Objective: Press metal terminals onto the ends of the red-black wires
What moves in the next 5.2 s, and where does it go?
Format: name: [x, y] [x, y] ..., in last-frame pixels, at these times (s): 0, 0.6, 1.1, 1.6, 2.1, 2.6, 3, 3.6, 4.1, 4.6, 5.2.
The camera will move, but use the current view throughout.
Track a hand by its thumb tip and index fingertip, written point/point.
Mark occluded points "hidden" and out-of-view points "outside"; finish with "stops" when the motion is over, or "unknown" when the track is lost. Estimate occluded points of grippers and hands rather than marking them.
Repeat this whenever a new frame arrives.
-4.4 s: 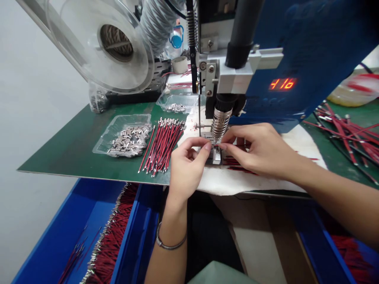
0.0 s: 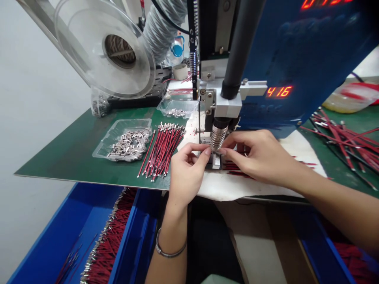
left hand: [216, 149]/[211, 151] [213, 148]/[211, 151] [213, 148]/[211, 151] [214, 151]/[209, 150] [211, 148]/[209, 160] [212, 150]/[211, 162] [212, 150]/[212, 158] [215, 153]/[212, 156] stops

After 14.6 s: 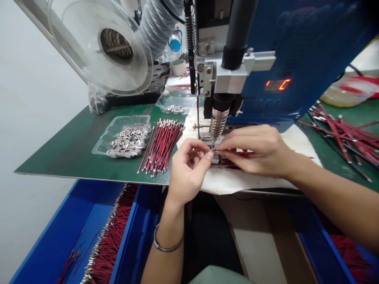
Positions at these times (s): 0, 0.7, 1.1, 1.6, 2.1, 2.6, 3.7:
left hand: [215, 151]/[208, 153] [215, 151]/[209, 152] [216, 152]/[210, 152] [215, 151]/[209, 152] [213, 149]/[203, 153] [210, 144]/[199, 147] [213, 144]/[203, 150]

